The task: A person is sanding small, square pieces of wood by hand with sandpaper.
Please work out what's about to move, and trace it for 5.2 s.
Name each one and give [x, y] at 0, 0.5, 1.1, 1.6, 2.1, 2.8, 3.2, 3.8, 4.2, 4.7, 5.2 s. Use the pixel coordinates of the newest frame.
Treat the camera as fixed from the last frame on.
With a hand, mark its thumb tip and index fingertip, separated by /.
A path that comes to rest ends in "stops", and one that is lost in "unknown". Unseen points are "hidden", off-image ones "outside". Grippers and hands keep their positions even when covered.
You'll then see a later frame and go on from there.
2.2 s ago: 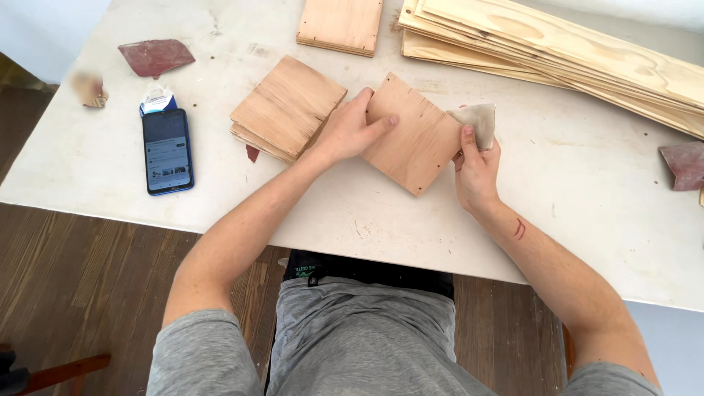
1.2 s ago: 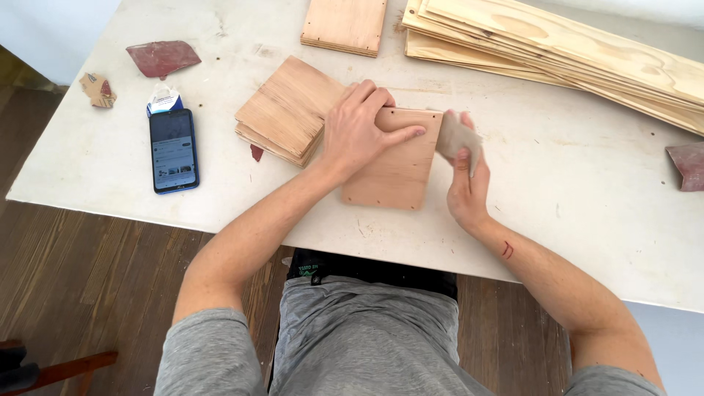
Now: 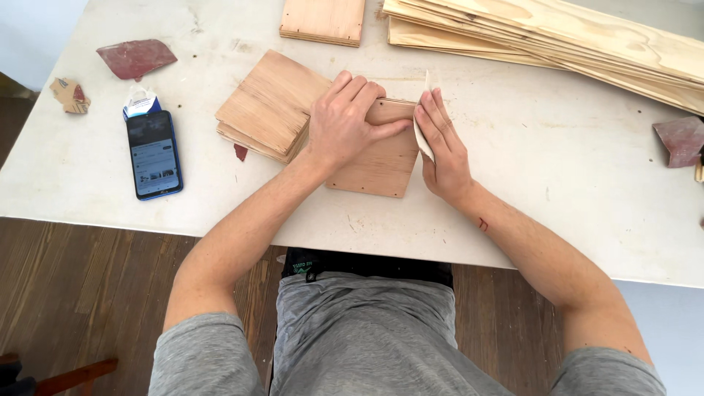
thin bunch of plywood squares: [376, 147] [379, 148] [376, 149] [380, 147] [380, 146] [377, 147] [379, 147] [376, 144] [384, 147] [383, 151] [394, 107]
pale folded sandpaper: [424, 123] [436, 122] [419, 118] [435, 106] [424, 100] [423, 129] [442, 128] [430, 130] [451, 76] [429, 161] hidden
left hand: [413, 116]/[377, 100] [419, 117]/[377, 101] [411, 116]/[379, 103] [412, 124]/[382, 103] [411, 124]/[381, 103] [408, 120]/[380, 100] [410, 121]/[380, 101] [405, 114]/[374, 96] [421, 121]/[383, 103] [419, 130]/[380, 109] [424, 130]/[377, 51]
right hand: [427, 137]/[417, 109] [442, 138]/[437, 98] [423, 133]/[411, 97] [445, 123]/[436, 81] [431, 123]/[417, 84] [419, 141]/[408, 110] [448, 142]/[433, 104] [430, 141]/[428, 101] [481, 81]/[447, 62] [418, 166]/[406, 138] [398, 154]/[398, 171]

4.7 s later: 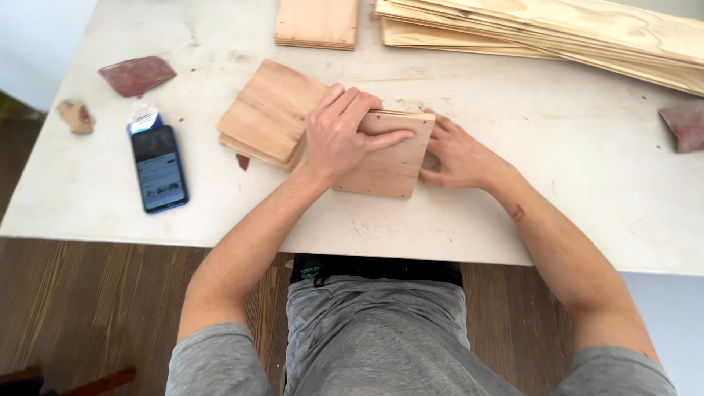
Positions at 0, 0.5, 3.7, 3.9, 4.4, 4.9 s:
thin bunch of plywood squares: [383, 153] [380, 116] [269, 108] stops
left hand: [418, 130]/[377, 111] [423, 130]/[371, 54] [365, 33]/[315, 1] [363, 21]/outside outside/[281, 4] outside/[286, 1]
right hand: [419, 165]/[406, 138] [399, 155]/[400, 172] unknown

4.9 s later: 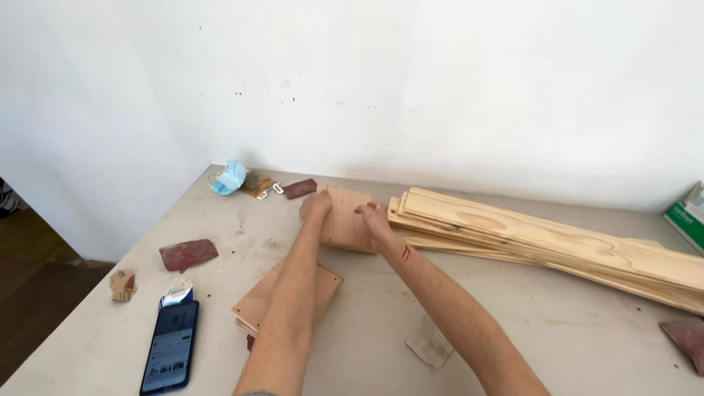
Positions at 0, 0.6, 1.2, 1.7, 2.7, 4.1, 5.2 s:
pale folded sandpaper: [430, 343] hidden hidden [440, 347] [408, 356] [424, 350] [419, 337]
thick bunch of plywood squares: [347, 218] [407, 296] [399, 343] [401, 370] [401, 341] [400, 343] [395, 341]
left hand: [324, 188]/[318, 199] [374, 245]/[375, 257] [397, 299]/[378, 296] [430, 349]/[390, 304] [392, 305]/[397, 294] [391, 301]/[397, 296] [398, 296]/[398, 293]
right hand: [357, 207]/[371, 201] [444, 283]/[436, 272] [445, 341]/[448, 315] [441, 349]/[450, 349] [419, 381]/[398, 352] [428, 375]/[408, 356] [418, 372]/[397, 352]

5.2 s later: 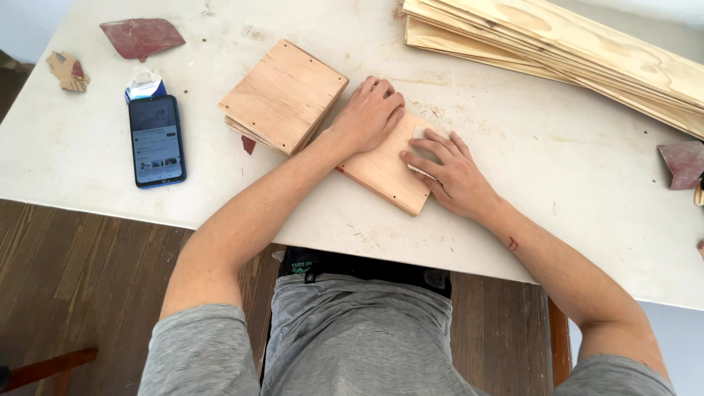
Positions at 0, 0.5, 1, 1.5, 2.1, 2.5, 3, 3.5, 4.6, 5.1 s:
pale folded sandpaper: [424, 148] [434, 157] [422, 154] [447, 159] [423, 152] [414, 160] [423, 147] [437, 127] [436, 122] [419, 145]
left hand: [401, 111]/[400, 108] [399, 115]/[396, 109] [398, 114]/[396, 107] [396, 116]/[395, 107] [397, 115]/[395, 106] [397, 113]/[396, 104] [395, 113]/[395, 102] [397, 111]/[395, 101] [386, 95]/[398, 71] [398, 83]/[400, 66]
right hand: [413, 183]/[394, 165] [447, 167]/[427, 147] [415, 175]/[408, 142] [467, 182]/[442, 144] [423, 180]/[410, 153] [417, 189]/[401, 160] [420, 181]/[402, 156] [427, 167]/[414, 140] [427, 159]/[417, 132] [422, 167]/[410, 138]

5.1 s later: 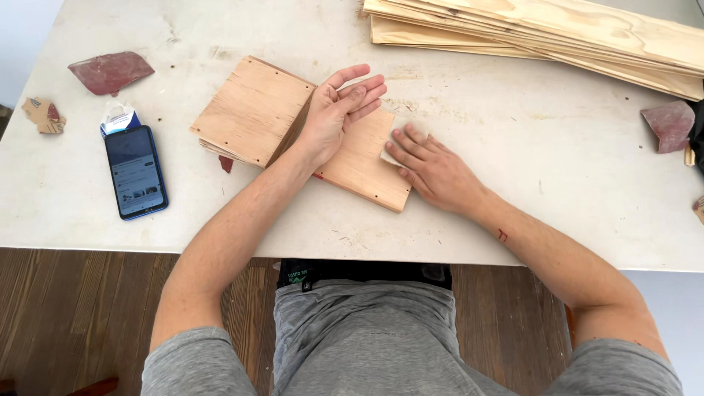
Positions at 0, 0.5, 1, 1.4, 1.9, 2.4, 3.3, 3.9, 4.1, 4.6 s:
pale folded sandpaper: [398, 146] [396, 145] [396, 145] [395, 150] [402, 159] [412, 147] [408, 143] [400, 155] [409, 134] [412, 168]
left hand: [366, 89]/[367, 71] [376, 102]/[366, 78] [377, 105]/[366, 79] [376, 104]/[371, 73] [372, 119]/[382, 108] stops
right hand: [404, 167]/[388, 141] [402, 171]/[384, 145] [402, 172]/[384, 145] [398, 182]/[381, 153] [398, 182]/[385, 161] [401, 177]/[384, 147] [399, 168]/[386, 141] [396, 176]/[381, 147] [406, 166]/[393, 136] [413, 187]/[395, 157]

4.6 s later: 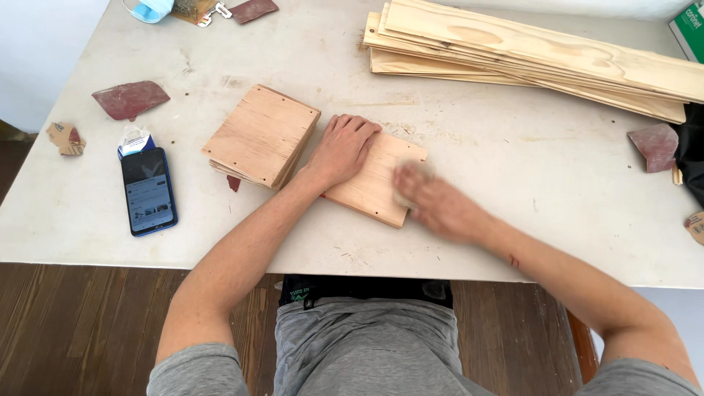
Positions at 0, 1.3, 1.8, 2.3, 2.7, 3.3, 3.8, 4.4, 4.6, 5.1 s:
pale folded sandpaper: [409, 185] [409, 152] [382, 201] [395, 187] [410, 159] [406, 156] [407, 158] [419, 138] [417, 160] [463, 134]
thick bunch of plywood squares: [372, 177] [368, 173] [370, 172] [371, 173] [369, 174] [369, 174] [369, 172] [375, 168] [371, 167] [376, 160]
left hand: [369, 138]/[378, 129] [369, 138]/[377, 130] [369, 137]/[377, 128] [368, 138]/[377, 130] [367, 138]/[377, 129] [368, 136]/[377, 128] [367, 135]/[376, 128] [398, 162]/[377, 130] [404, 156]/[375, 131] [392, 113]/[385, 136]
right hand: [411, 203]/[393, 174] [402, 191]/[383, 169] [389, 220]/[369, 194] [400, 210]/[379, 190] [408, 192]/[392, 167] [406, 173]/[392, 146] [401, 182]/[394, 151] [416, 151]/[407, 122] [423, 166]/[411, 129] [465, 153]/[453, 103]

